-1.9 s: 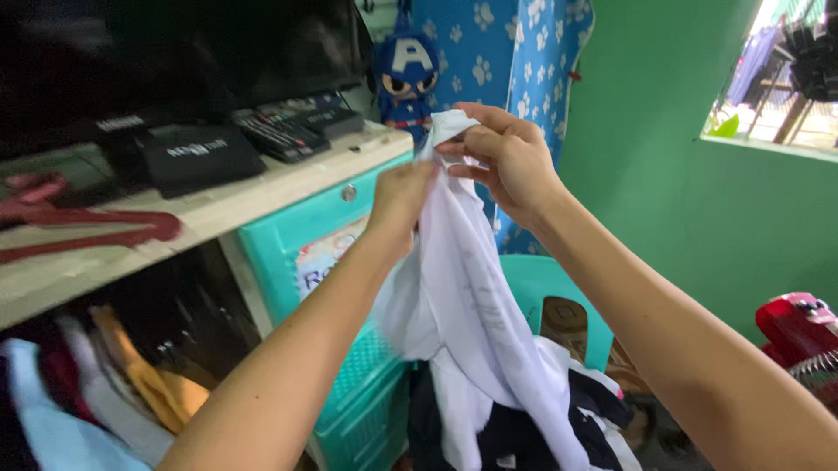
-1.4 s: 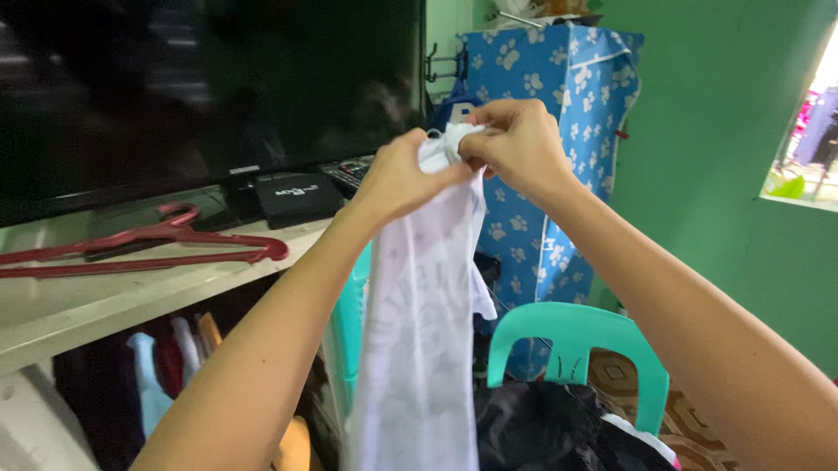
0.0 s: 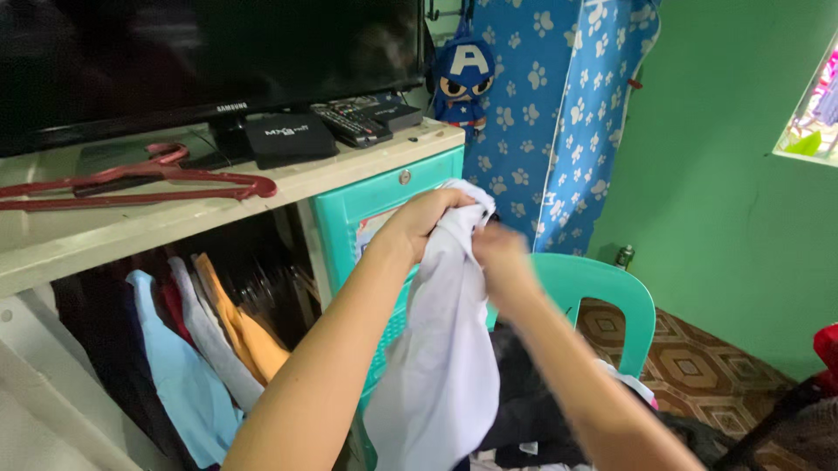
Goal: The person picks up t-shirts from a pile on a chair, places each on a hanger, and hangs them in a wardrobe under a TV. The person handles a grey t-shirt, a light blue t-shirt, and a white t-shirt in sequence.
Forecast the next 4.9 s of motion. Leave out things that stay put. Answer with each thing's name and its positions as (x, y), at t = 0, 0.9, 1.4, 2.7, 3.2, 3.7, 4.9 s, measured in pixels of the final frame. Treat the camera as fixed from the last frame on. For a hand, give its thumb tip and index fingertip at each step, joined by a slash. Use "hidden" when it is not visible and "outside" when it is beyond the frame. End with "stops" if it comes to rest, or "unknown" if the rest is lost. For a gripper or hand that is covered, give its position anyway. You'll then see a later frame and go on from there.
white printed t-shirt: (439, 347) (481, 366) (463, 348) (453, 345) (412, 357) (456, 325) (414, 360)
left hand: (472, 201)/(484, 206) (453, 283)/(469, 278) (446, 230)/(465, 221) (278, 297)/(304, 295) (395, 208)/(445, 233) (349, 195)/(405, 204) (412, 200)/(452, 197)
right hand: (476, 273)/(468, 263) (458, 288)/(446, 283) (455, 295)/(438, 294) (610, 258)/(592, 264) (495, 257)/(495, 255) (539, 212)/(512, 209) (450, 270)/(435, 268)

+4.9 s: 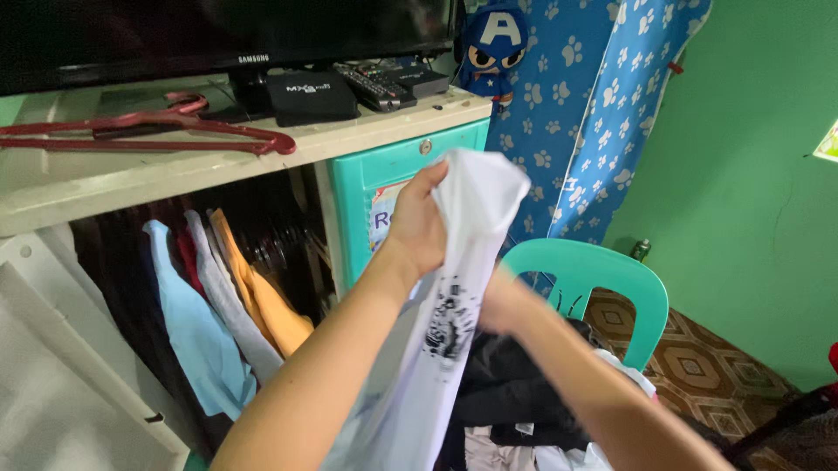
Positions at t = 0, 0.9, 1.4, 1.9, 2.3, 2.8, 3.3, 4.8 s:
white printed t-shirt: (432, 327) (452, 347) (431, 336) (450, 333) (456, 341) (494, 329) (483, 327) (446, 345)
dark red plastic hanger: (155, 131) (155, 131) (155, 131) (129, 136) (109, 131) (321, 156) (431, 210) (480, 260)
left hand: (442, 165)/(483, 166) (429, 189)/(464, 208) (321, 147)/(331, 151) (116, 138)/(76, 99) (112, 144)/(87, 126) (309, 160)/(313, 152) (439, 210)/(426, 194) (374, 221)/(377, 225)
right hand: (472, 241)/(457, 239) (471, 248)/(483, 214) (460, 200)/(453, 205) (464, 206)/(457, 212) (469, 229)/(479, 227) (519, 183)/(529, 183) (484, 183)/(491, 168) (520, 283)/(524, 287)

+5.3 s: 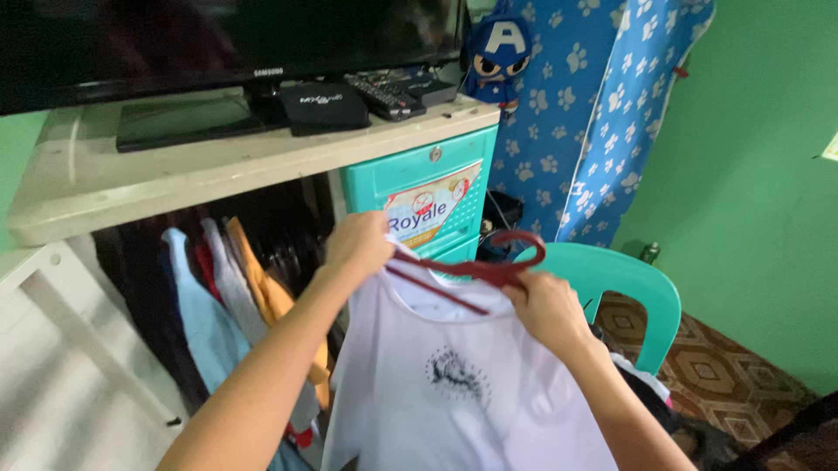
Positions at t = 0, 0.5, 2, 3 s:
white printed t-shirt: (458, 386) (469, 396) (447, 360) (456, 340)
dark red plastic hanger: (478, 279) (469, 282) (447, 234) (402, 260)
left hand: (386, 240)/(384, 235) (394, 299)/(390, 285) (370, 256)/(368, 239) (240, 229)/(219, 230)
right hand: (510, 289)/(514, 286) (498, 278)/(506, 263) (545, 264)/(551, 255) (502, 283)/(511, 285)

